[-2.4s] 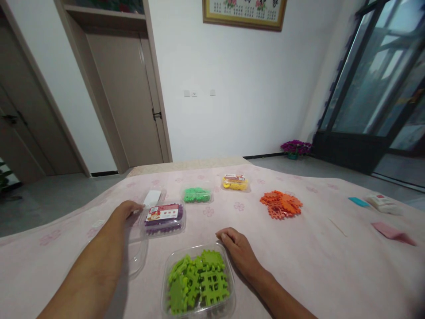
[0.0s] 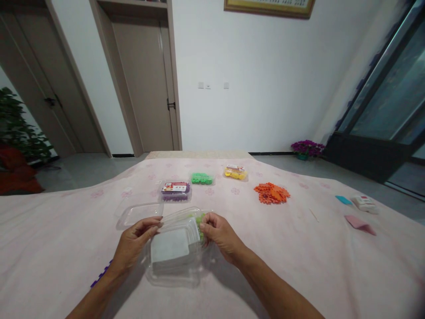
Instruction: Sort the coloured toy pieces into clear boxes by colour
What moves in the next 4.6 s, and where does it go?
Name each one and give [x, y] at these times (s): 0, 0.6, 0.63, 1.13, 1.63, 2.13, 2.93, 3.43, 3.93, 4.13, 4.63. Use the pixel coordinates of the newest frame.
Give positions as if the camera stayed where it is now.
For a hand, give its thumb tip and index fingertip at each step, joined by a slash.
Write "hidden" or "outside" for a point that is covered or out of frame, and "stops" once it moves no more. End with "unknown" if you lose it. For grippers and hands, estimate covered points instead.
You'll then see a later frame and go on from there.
clear lid with red and white label: [174, 241] [199, 222] [199, 222] [200, 213] [197, 222] [190, 219] [169, 209] stops
clear lid with plain white label: [173, 264] [120, 252] [118, 251] [114, 250] stops
right hand: [198, 225]/[205, 228] [220, 214]/[221, 208] [220, 215]/[221, 208] [224, 210]/[224, 204] [226, 230]/[218, 228] [207, 221]/[202, 207] [191, 217]/[188, 217] [209, 207]/[203, 204] [189, 230]/[191, 219] [188, 231]/[191, 221] [192, 218]/[191, 217]

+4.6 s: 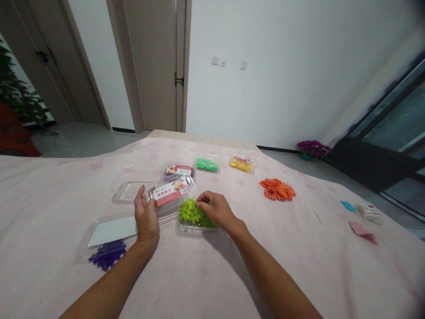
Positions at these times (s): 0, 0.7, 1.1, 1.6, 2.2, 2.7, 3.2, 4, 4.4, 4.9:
clear lid with red and white label: [171, 194] [175, 196] [175, 196] [171, 196] [167, 197] [173, 196] [179, 199] stops
clear box of lime green pieces: [199, 216] [199, 216] [199, 216] [199, 216] [199, 216] [199, 216] [205, 217] [214, 215] stops
lime green toy piece: hidden [229, 192] [233, 199] [238, 207] stops
lime green toy piece: hidden hidden hidden hidden hidden [214, 199] [213, 209] [215, 201] [220, 195] [218, 203]
left hand: [156, 198]/[143, 187] [158, 200]/[146, 188] [158, 200]/[145, 188] [152, 197]/[139, 187] [150, 203]/[142, 188] [164, 205]/[166, 191] [202, 224]/[208, 217] [213, 219]/[217, 216] [207, 209]/[207, 208] [192, 199]/[186, 192]
right hand: [198, 205]/[197, 204] [232, 185]/[231, 187] [219, 199]/[217, 200] [203, 200]/[202, 202] [219, 208]/[210, 203] [216, 201]/[210, 195] [217, 210]/[210, 206] [221, 201]/[215, 196] [225, 196]/[222, 190] [225, 201]/[218, 196]

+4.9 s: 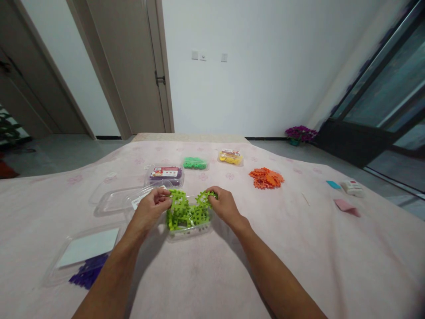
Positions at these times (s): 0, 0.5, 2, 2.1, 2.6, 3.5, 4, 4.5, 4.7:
clear box of lime green pieces: [189, 218] [189, 218] [188, 216] [189, 216] [195, 213] [190, 214] [197, 212] [186, 216] [186, 216]
lime green toy piece: [227, 200] [227, 200] [227, 200] [227, 200] [227, 200] [224, 202] [222, 203] [194, 203] hidden
left hand: [174, 200]/[169, 194] [176, 205]/[177, 198] [182, 206]/[182, 199] [181, 206]/[182, 200] [193, 213]/[197, 203] [185, 213]/[190, 201] [202, 220]/[202, 199] [153, 192]/[163, 184] [162, 197]/[170, 188]
right hand: [212, 197]/[205, 193] [208, 199]/[199, 194] [198, 209]/[197, 202] [199, 209]/[197, 201] [201, 212]/[198, 206] [203, 204]/[198, 197] [222, 209]/[220, 202] [193, 208]/[189, 193] [191, 205]/[187, 192]

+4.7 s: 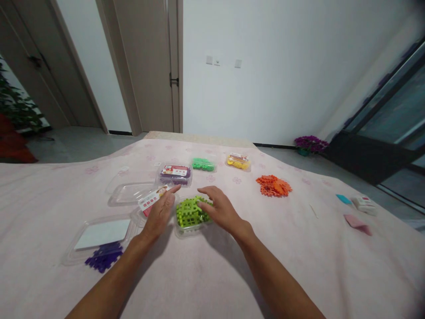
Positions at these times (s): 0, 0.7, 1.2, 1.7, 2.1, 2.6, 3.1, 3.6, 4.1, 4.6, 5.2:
clear box of lime green pieces: [195, 214] [203, 212] [204, 212] [202, 213] [196, 214] [195, 214] [198, 213] [194, 215] [193, 214] [198, 216] [196, 217]
left hand: [175, 194]/[181, 187] [205, 222]/[205, 201] [205, 222]/[205, 201] [207, 226]/[205, 202] [184, 190]/[187, 182] [192, 205]/[194, 194] [192, 203]/[194, 193] [189, 201]/[193, 194] [192, 203]/[194, 194] [194, 209]/[196, 196] [193, 208]/[196, 196]
right hand: [200, 204]/[198, 191] [213, 213]/[212, 208] [219, 211]/[219, 208] [209, 212]/[203, 200] [207, 193]/[203, 184] [195, 196]/[200, 197] [200, 195]/[199, 196] [196, 218]/[196, 217] [197, 216]/[197, 218] [211, 204]/[212, 206] [205, 216]/[206, 217]

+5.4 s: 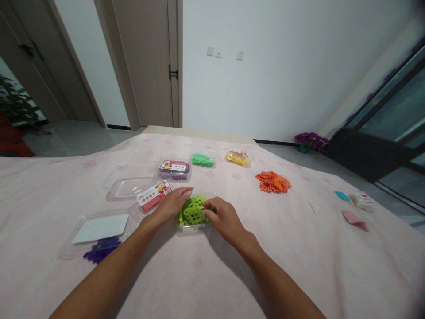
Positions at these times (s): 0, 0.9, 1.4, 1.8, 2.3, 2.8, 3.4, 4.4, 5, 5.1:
clear lid with red and white label: [154, 198] [154, 198] [157, 197] [150, 184] [199, 202] [196, 200] stops
clear box of lime green pieces: [196, 213] [198, 214] [193, 203] [195, 203] [198, 212] [194, 210] stops
left hand: [191, 193]/[195, 190] [181, 195]/[182, 181] [157, 195]/[154, 179] [141, 177]/[143, 172] [197, 186]/[199, 183] [181, 188]/[181, 183] [184, 187]/[185, 187] [188, 190]/[192, 185] [200, 205]/[198, 188] [199, 205]/[198, 188]
right hand: [205, 210]/[202, 209] [217, 201]/[213, 196] [198, 222]/[199, 191] [213, 195]/[212, 183] [213, 188]/[210, 177] [214, 191]/[209, 183] [215, 189]/[210, 184] [214, 193]/[210, 186] [199, 195]/[199, 186] [198, 196]/[198, 188]

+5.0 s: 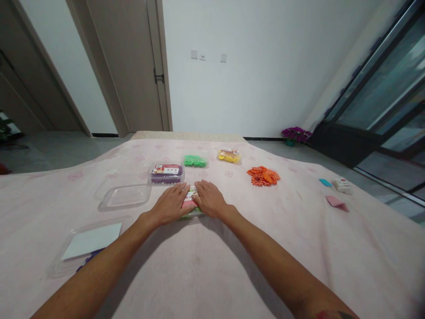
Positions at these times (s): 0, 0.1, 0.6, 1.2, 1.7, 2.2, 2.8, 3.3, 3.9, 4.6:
left hand: [195, 205]/[192, 189] [194, 205]/[192, 189] [187, 198]/[189, 186] [178, 186]/[179, 190] [179, 187]/[179, 192] stops
right hand: [193, 196]/[193, 187] [193, 196]/[192, 189] [198, 191]/[193, 185] [205, 181]/[200, 189] [202, 184]/[200, 192] [202, 184]/[201, 191] [203, 185]/[203, 194] [185, 213]/[184, 207] [175, 216]/[174, 215] [197, 198]/[194, 192]

